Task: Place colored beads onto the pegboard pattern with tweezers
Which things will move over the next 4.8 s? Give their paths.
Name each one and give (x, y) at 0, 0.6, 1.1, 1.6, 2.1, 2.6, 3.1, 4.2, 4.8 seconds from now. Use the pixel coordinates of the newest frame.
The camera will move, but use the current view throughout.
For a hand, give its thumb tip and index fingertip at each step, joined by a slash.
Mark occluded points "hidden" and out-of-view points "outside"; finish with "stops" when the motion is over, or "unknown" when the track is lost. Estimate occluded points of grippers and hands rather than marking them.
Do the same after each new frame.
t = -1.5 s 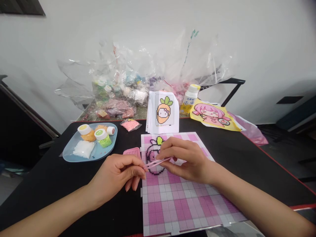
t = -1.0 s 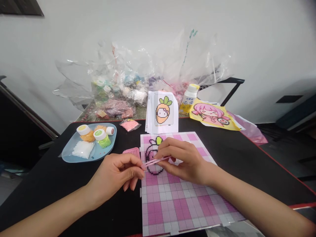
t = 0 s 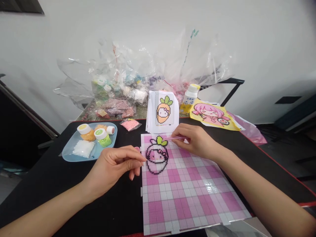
pink tweezers: (175, 138) (175, 138) (175, 138) (174, 139) (175, 137) (159, 162) (159, 162) (159, 160) (174, 139)
left hand: (142, 162)/(148, 163) (144, 161)/(143, 162) (143, 159)/(143, 160) (142, 157)/(144, 156) (146, 161)/(146, 149) (148, 165)/(142, 141) (147, 166)/(141, 142) (147, 166)/(143, 147) (139, 152)/(140, 144)
right hand: (173, 140)/(174, 140) (174, 141)/(173, 141) (173, 141)/(173, 141) (174, 141)/(172, 140) (174, 140)/(171, 139) (161, 163)/(159, 160) (160, 163)/(159, 160) (162, 160)/(160, 159) (175, 141)/(174, 141)

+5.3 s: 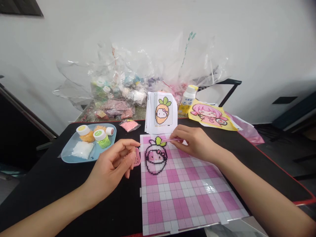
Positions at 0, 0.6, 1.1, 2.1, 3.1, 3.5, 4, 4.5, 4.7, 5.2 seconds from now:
left hand: (135, 151)/(139, 148) (141, 158)/(142, 149) (141, 159)/(141, 149) (139, 153)/(138, 146) (131, 151)/(137, 143) (133, 151)/(135, 142) (132, 151)/(136, 143) (134, 148)/(137, 143) (133, 148)/(137, 144) (132, 151)/(139, 144)

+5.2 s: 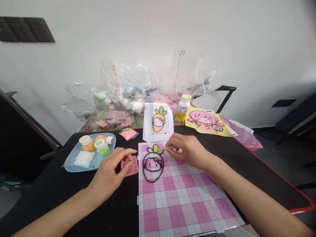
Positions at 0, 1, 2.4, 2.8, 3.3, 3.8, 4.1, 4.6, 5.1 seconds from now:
pink tweezers: (168, 147) (169, 147) (167, 146) (168, 145) (172, 139) (159, 177) (157, 173) (153, 177) (153, 163)
small pink ridged bead tray: (130, 165) (130, 165) (130, 165) (130, 165) (130, 164) (141, 177) (141, 177) (137, 179) (130, 172)
left hand: (131, 159)/(137, 153) (129, 161)/(138, 156) (104, 144)/(103, 145) (115, 149)/(110, 148) (135, 170)/(134, 151) (149, 194)/(145, 162) (152, 193)/(143, 164) (138, 157)/(150, 171) (130, 156)/(144, 162)
right hand: (167, 148)/(169, 149) (168, 147)/(169, 148) (167, 148)/(166, 148) (167, 146)/(167, 147) (170, 138)/(171, 141) (152, 206)/(145, 164) (147, 201)/(148, 167) (144, 207)/(143, 165) (153, 166)/(151, 163)

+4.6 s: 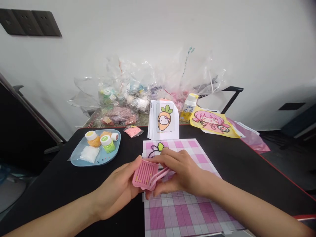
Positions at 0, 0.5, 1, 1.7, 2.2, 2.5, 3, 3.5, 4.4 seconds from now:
pink tweezers: (160, 173) (159, 160) (158, 164) (172, 141) (171, 144) (171, 145) (171, 145) (171, 145) (158, 159)
small pink ridged bead tray: (145, 174) (138, 167) (138, 168) (132, 156) (131, 153) (132, 155) (135, 158) (137, 159) (141, 163)
left hand: (145, 153)/(157, 168) (136, 152)/(151, 159) (137, 151)/(150, 158) (128, 144)/(139, 147) (145, 160)/(138, 147) (145, 162)/(138, 148) (147, 165)/(141, 152) (148, 166)/(143, 153) (151, 177)/(147, 155)
right hand: (152, 203)/(150, 161) (161, 163)/(157, 160) (160, 166)/(159, 164) (169, 142)/(170, 144) (167, 145)/(168, 145) (168, 146)/(168, 147) (167, 146)/(167, 146) (167, 146)/(167, 146) (162, 160)/(156, 158)

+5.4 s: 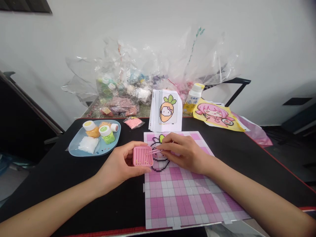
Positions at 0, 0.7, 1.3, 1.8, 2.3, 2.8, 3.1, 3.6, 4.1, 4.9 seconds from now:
pink tweezers: (160, 151) (173, 137) (173, 138) (173, 138) (171, 138) (162, 154) (161, 155) (161, 154) (173, 137) (173, 139)
small pink ridged bead tray: (143, 156) (139, 150) (140, 151) (140, 151) (141, 152) (142, 154) (142, 154) (142, 155) (139, 151) (140, 152)
left hand: (154, 170)/(149, 148) (151, 160)/(146, 143) (152, 161)/(146, 144) (151, 161)/(146, 143) (151, 165)/(146, 144) (152, 167)/(148, 145) (151, 167)/(148, 145) (152, 167)/(148, 146) (150, 161)/(145, 143) (149, 161)/(145, 144)
right hand: (163, 151)/(157, 151) (169, 137)/(169, 138) (169, 138)/(170, 140) (168, 138)/(169, 139) (168, 140)/(167, 138) (164, 156)/(160, 154) (163, 156)/(159, 154) (163, 155)/(160, 154) (170, 137)/(170, 138) (169, 139)/(170, 140)

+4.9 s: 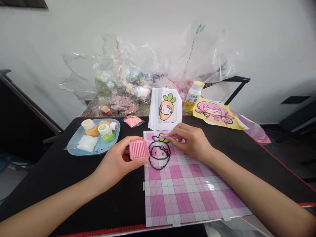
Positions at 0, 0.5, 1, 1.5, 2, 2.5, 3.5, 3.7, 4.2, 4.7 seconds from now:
pink tweezers: (172, 137) (171, 137) (166, 143) (160, 155) (160, 153) (159, 153) (171, 135) stops
left hand: (149, 159)/(144, 142) (150, 157)/(143, 141) (151, 163)/(145, 145) (152, 166)/(146, 146) (152, 166)/(146, 146) (153, 165)/(146, 146) (149, 154)/(140, 138) (149, 153)/(141, 139) (149, 155)/(142, 141) (150, 158)/(142, 141)
right hand: (169, 137)/(169, 138) (169, 138)/(169, 138) (167, 145)/(164, 143) (162, 154)/(158, 153) (162, 154)/(158, 152) (162, 154)/(159, 152) (168, 136)/(167, 136) stops

